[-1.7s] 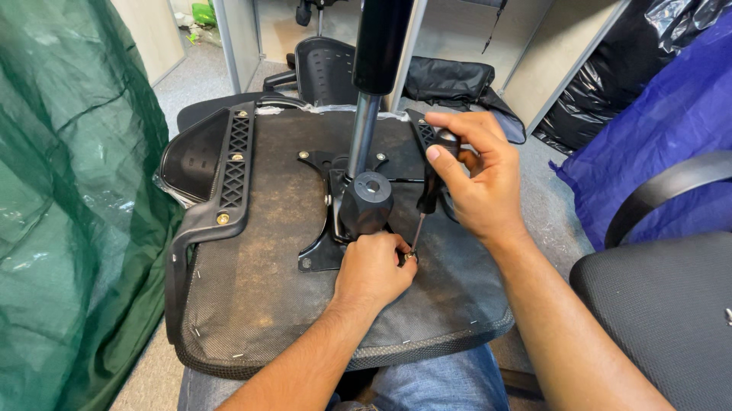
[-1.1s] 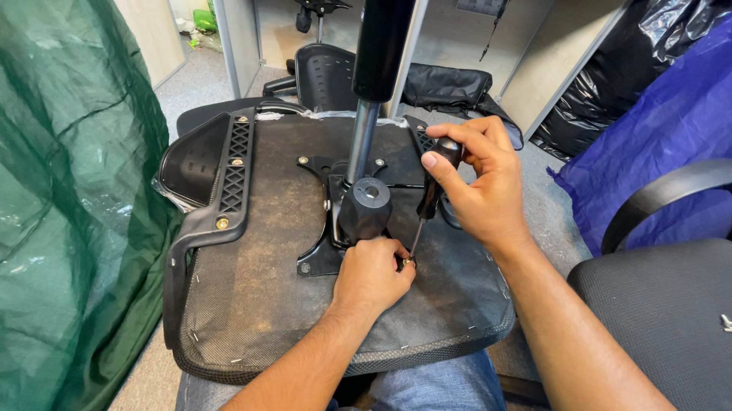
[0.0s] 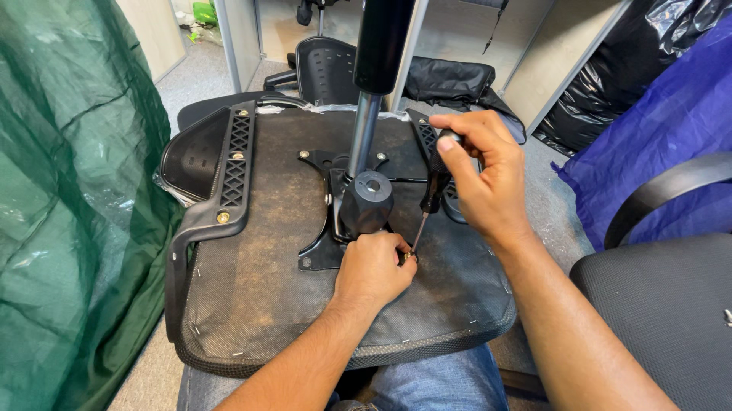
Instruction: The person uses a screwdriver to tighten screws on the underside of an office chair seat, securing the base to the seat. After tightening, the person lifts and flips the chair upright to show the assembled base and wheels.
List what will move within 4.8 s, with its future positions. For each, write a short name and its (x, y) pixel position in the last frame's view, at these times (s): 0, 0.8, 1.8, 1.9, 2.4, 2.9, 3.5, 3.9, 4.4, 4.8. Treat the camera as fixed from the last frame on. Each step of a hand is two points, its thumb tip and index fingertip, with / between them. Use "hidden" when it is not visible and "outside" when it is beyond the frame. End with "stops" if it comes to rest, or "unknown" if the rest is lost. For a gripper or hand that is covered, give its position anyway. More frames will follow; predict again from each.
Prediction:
black-handled screwdriver: (433, 192) (438, 191) (439, 194) (439, 194) (442, 195) (448, 197) stops
left hand: (412, 259)/(406, 254) (413, 259)/(405, 254) (412, 259)/(405, 254) (412, 259)/(405, 254) (413, 259)/(405, 254) (382, 286)/(376, 267) (336, 194)/(323, 179) (342, 208)/(343, 198) (367, 243)/(342, 204) (367, 244)/(342, 205)
right hand: (442, 141)/(435, 118) (439, 148)/(446, 124) (453, 142)/(445, 127) (447, 142)/(444, 127) (446, 147)/(449, 122) (459, 151)/(465, 122) (483, 156)/(474, 125) (473, 147)/(479, 139) (462, 150)/(471, 138) (454, 157)/(471, 138)

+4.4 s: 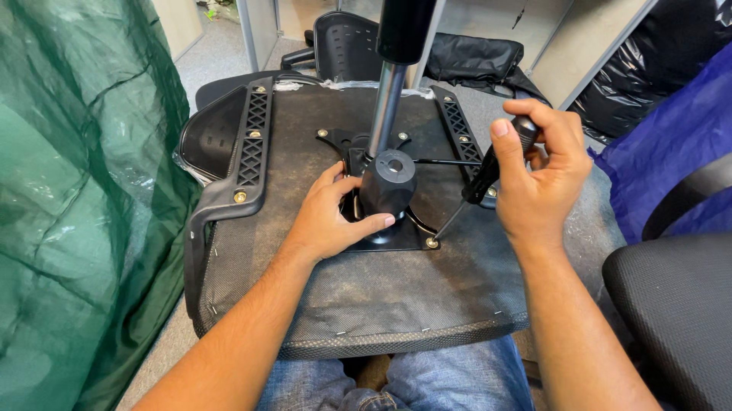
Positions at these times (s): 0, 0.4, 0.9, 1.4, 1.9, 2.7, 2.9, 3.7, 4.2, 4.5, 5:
black-handled screwdriver: (482, 182) (480, 182) (478, 178) (480, 177) (478, 181) (477, 181) (479, 183) (472, 179) (475, 179) (477, 180) (466, 179)
right hand: (499, 123)/(509, 109) (489, 131)/(509, 110) (485, 128)/(501, 105) (487, 129)/(507, 101) (487, 136)/(505, 104) (490, 138)/(504, 106) (492, 135)/(507, 107) (497, 145)/(496, 108) (509, 143)/(487, 104) (489, 134)/(493, 106) (475, 161)/(470, 106)

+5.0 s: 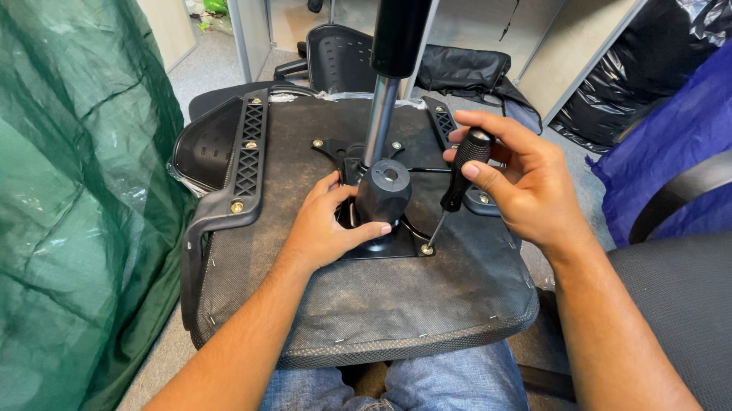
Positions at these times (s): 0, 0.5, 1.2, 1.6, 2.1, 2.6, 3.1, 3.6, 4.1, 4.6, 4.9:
black-handled screwdriver: (457, 188) (465, 191) (468, 194) (469, 190) (486, 177) (483, 181) (477, 175) (480, 182) stops
left hand: (386, 232)/(363, 194) (384, 230)/(357, 192) (385, 231)/(362, 194) (420, 226)/(396, 224) (504, 190)/(488, 177) (508, 190)/(508, 181) (506, 184)/(508, 173) (506, 198)/(506, 184) (497, 203)/(503, 185) (503, 193)/(496, 177) (498, 184)/(488, 180)
right hand: (465, 171)/(459, 119) (475, 173)/(481, 112) (471, 172)/(486, 127) (471, 169)/(488, 120) (493, 158)/(492, 124) (487, 164)/(499, 126) (494, 159)/(496, 127) (485, 167)/(502, 131) (476, 172)/(488, 130) (499, 168)/(488, 140) (493, 170)/(479, 138)

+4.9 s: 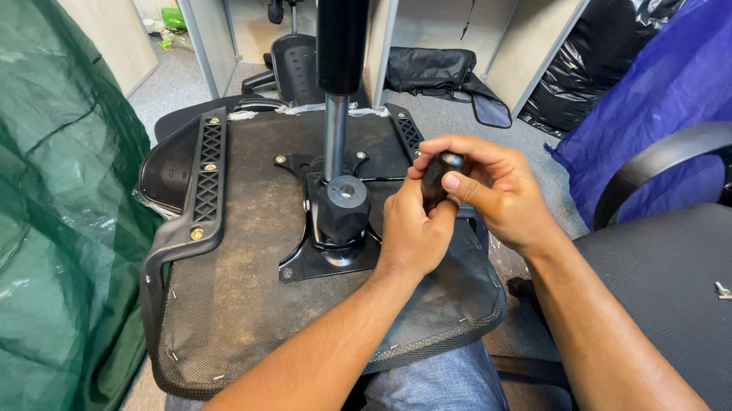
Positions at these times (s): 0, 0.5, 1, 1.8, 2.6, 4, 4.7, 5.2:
left hand: (452, 191)/(443, 188) (457, 208)/(440, 221) (456, 208)/(443, 213) (451, 198)/(446, 190) (446, 204)/(442, 216) (441, 188)/(437, 184) (452, 200)/(452, 198) (450, 207)/(456, 201)
right hand: (442, 180)/(426, 150) (438, 191)/(430, 165) (435, 181)/(436, 159) (425, 163)/(434, 137) (430, 183)/(418, 144) (434, 177)/(417, 140) (445, 176)/(447, 145) (447, 174)/(454, 143)

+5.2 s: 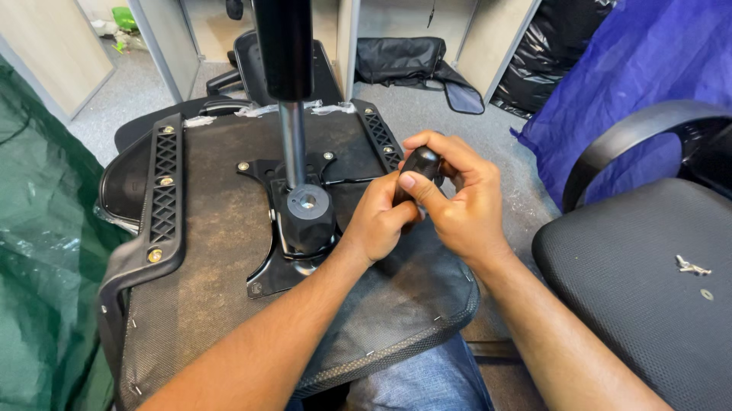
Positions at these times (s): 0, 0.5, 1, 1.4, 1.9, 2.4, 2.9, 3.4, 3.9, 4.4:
black-handled screwdriver: (405, 188) (395, 186) (390, 193) (396, 190) (402, 186) (394, 193) (392, 189) (384, 188) (383, 183) (387, 180)
left hand: (414, 207)/(420, 201) (409, 205)/(409, 203) (405, 199)/(404, 201) (413, 206)/(414, 213) (413, 204)/(414, 200) (422, 216)/(408, 213) (416, 210)/(408, 206) (409, 195)/(405, 205) (401, 192)/(400, 202) (403, 195)/(399, 207)
right hand: (404, 177)/(409, 145) (402, 177)/(390, 150) (385, 183)/(382, 151) (382, 186)/(390, 153) (408, 178)/(400, 143) (392, 187)/(390, 155) (381, 185)/(384, 153) (373, 181)/(372, 144) stops

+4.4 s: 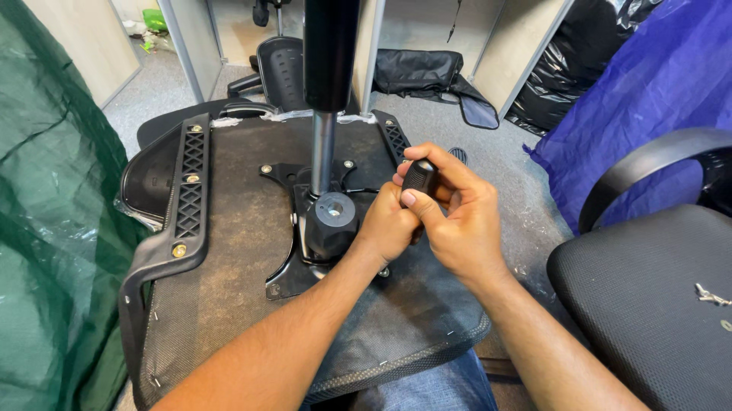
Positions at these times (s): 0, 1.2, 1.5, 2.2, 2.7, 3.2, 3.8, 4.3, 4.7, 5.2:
black-handled screwdriver: (412, 192) (445, 197) (523, 216) (660, 293) (665, 297) stops
silver screw: hidden hidden hidden hidden hidden hidden (704, 293) (696, 288) outside outside
left hand: (425, 206)/(421, 218) (265, 264)/(259, 245) (296, 285)/(271, 252) (274, 280)/(277, 259) (276, 282)/(274, 264) stops
right hand: (405, 195)/(407, 153) (457, 166)/(490, 128) (543, 180)/(566, 158) (647, 266)/(686, 253) (714, 288)/(718, 278) (701, 303)/(710, 303) (724, 306)/outside (706, 297)/(713, 295) outside outside

